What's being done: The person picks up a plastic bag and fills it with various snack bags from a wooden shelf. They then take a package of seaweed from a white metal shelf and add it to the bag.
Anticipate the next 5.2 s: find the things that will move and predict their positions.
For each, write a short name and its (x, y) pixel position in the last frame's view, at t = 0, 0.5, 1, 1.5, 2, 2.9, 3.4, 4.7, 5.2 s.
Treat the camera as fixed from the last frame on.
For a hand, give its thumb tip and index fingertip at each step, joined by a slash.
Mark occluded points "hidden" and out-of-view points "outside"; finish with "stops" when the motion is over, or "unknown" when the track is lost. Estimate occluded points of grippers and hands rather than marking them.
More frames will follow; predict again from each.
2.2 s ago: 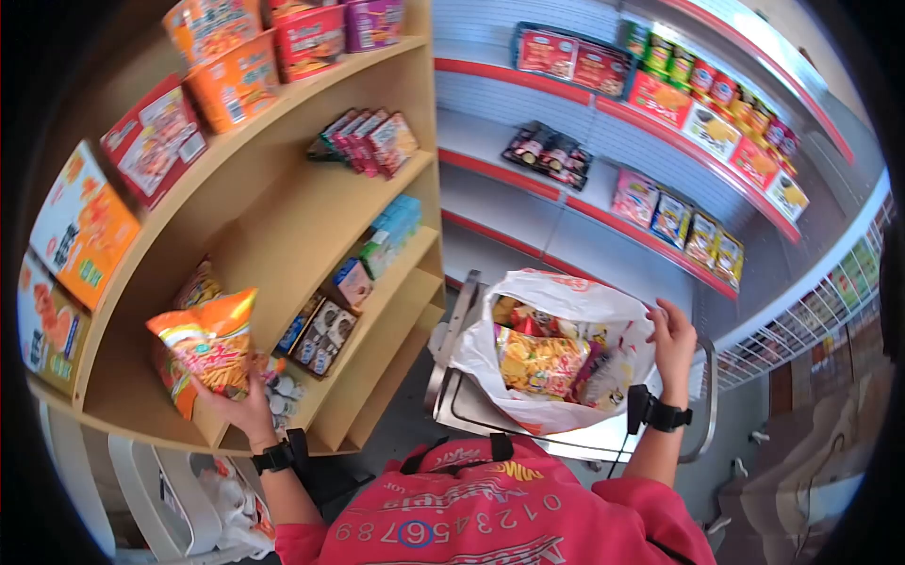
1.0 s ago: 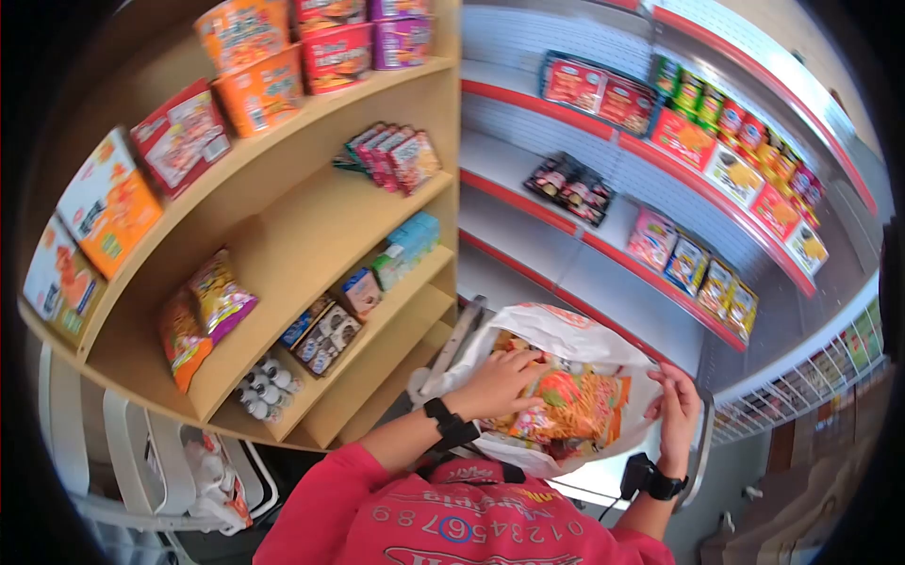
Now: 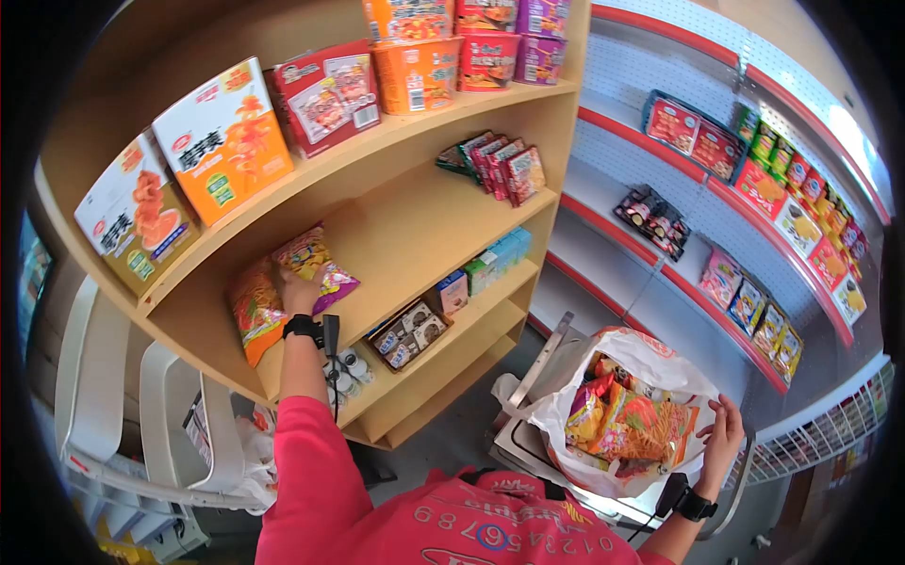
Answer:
white plastic shopping bag: (622, 412) (633, 414) (649, 411) (651, 410) (647, 410) (648, 397) (628, 398) (637, 407) (653, 402)
purple and yellow snack bag: (314, 266) (388, 242) (604, 420) (600, 382) (600, 388) (607, 361) (585, 360) stops
orange snack stick bag: (257, 309) (257, 309) (257, 309) (257, 309) (257, 309) (257, 309) (257, 309) (614, 376) (656, 384)
left hand: (322, 269)/(281, 272) (385, 285)/(358, 245) (598, 415)/(594, 391) (595, 372)/(586, 362) (567, 358)/(553, 358) (622, 401)/(628, 384) (503, 318)/(500, 309) (565, 400)/(592, 368) (648, 391)/(666, 372)
right hand: (722, 408)/(722, 397) (726, 416)/(725, 403) (730, 410)/(727, 399) (739, 404)/(736, 393) (747, 403)/(744, 392) (746, 398)/(745, 385) (744, 403)/(743, 390) (733, 413)/(732, 400) (733, 422)/(731, 410)

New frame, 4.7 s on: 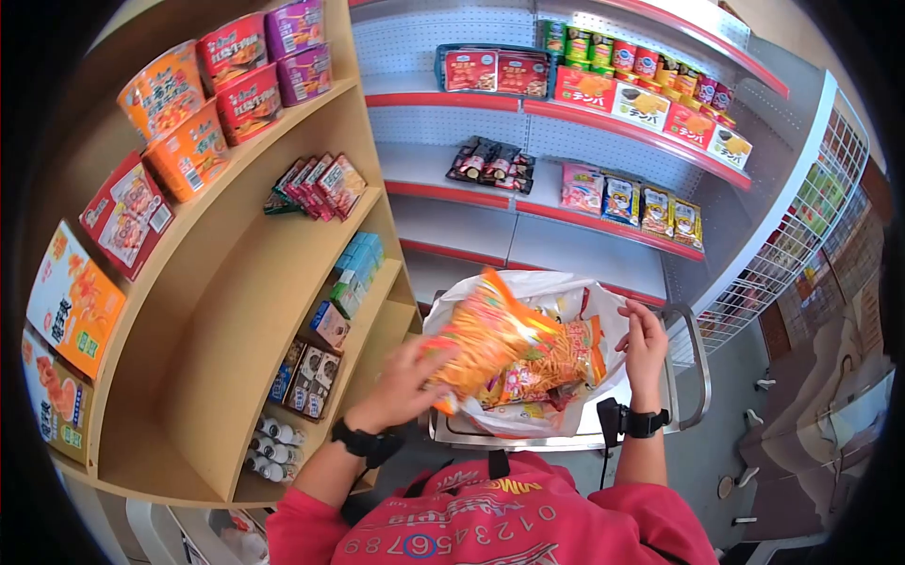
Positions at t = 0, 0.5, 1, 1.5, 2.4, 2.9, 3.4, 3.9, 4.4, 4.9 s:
white plastic shopping bag: (526, 356) (537, 346) (544, 343) (556, 316) (539, 360) (527, 357) (519, 362) (522, 349) (525, 317) (517, 304)
orange snack stick bag: (485, 339) (543, 322) (530, 273) stops
left hand: (441, 386)/(447, 345) (533, 334)/(544, 307) (458, 357)/(436, 325) (460, 313)/(449, 330) (450, 363)/(431, 373) (442, 346)/(433, 354) (423, 381)/(409, 389) (433, 374)/(427, 382) (445, 345)/(440, 350) (435, 325)/(428, 334)
right hand: (635, 315)/(628, 303) (640, 324)/(631, 313) (652, 304)/(644, 294) (658, 259)/(655, 245) (643, 338)/(644, 339) (622, 333)/(628, 313) (606, 373)/(626, 363) (601, 355)/(607, 354) (601, 327)/(602, 328) (591, 312)/(593, 317)

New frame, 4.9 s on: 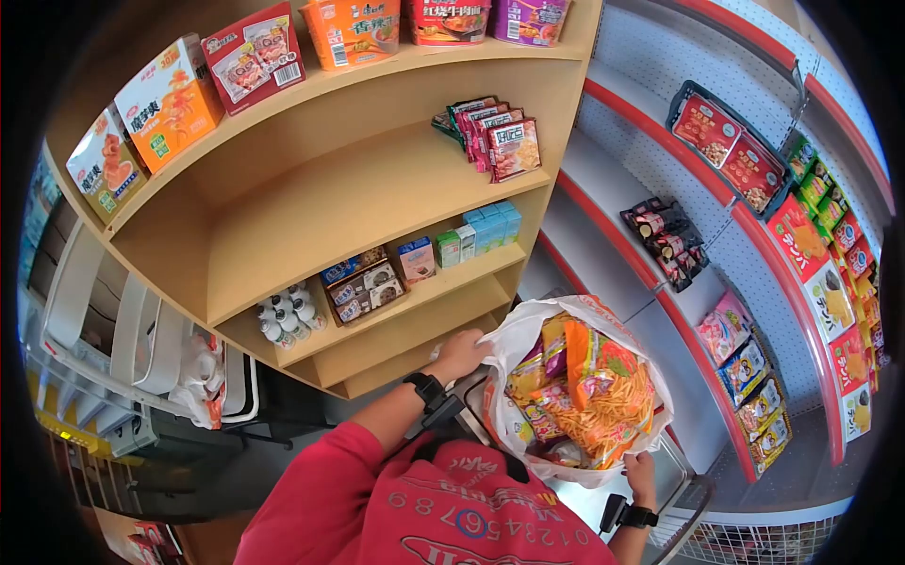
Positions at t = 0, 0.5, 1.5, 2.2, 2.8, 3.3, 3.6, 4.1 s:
white plastic shopping bag: (577, 390) (580, 383) (619, 373) (605, 360) (605, 367) (600, 370) stops
black seaweed package: (670, 250) (670, 250) (670, 250) (681, 244) (705, 298) (658, 331) (616, 311) (594, 336)
left hand: (491, 345)/(480, 345) (519, 310)/(510, 319) (534, 328)/(523, 341) (521, 325)/(513, 338) (528, 324)/(518, 333) (526, 315)/(514, 326) (530, 319)/(513, 330) (535, 324)/(518, 332)
right hand: (626, 453)/(625, 456) (631, 442)/(629, 453) (704, 322)/(704, 322) (682, 262)/(677, 263) (735, 314)/(737, 304) (720, 336)/(724, 324) (671, 334)/(670, 305) (635, 356)/(620, 333)

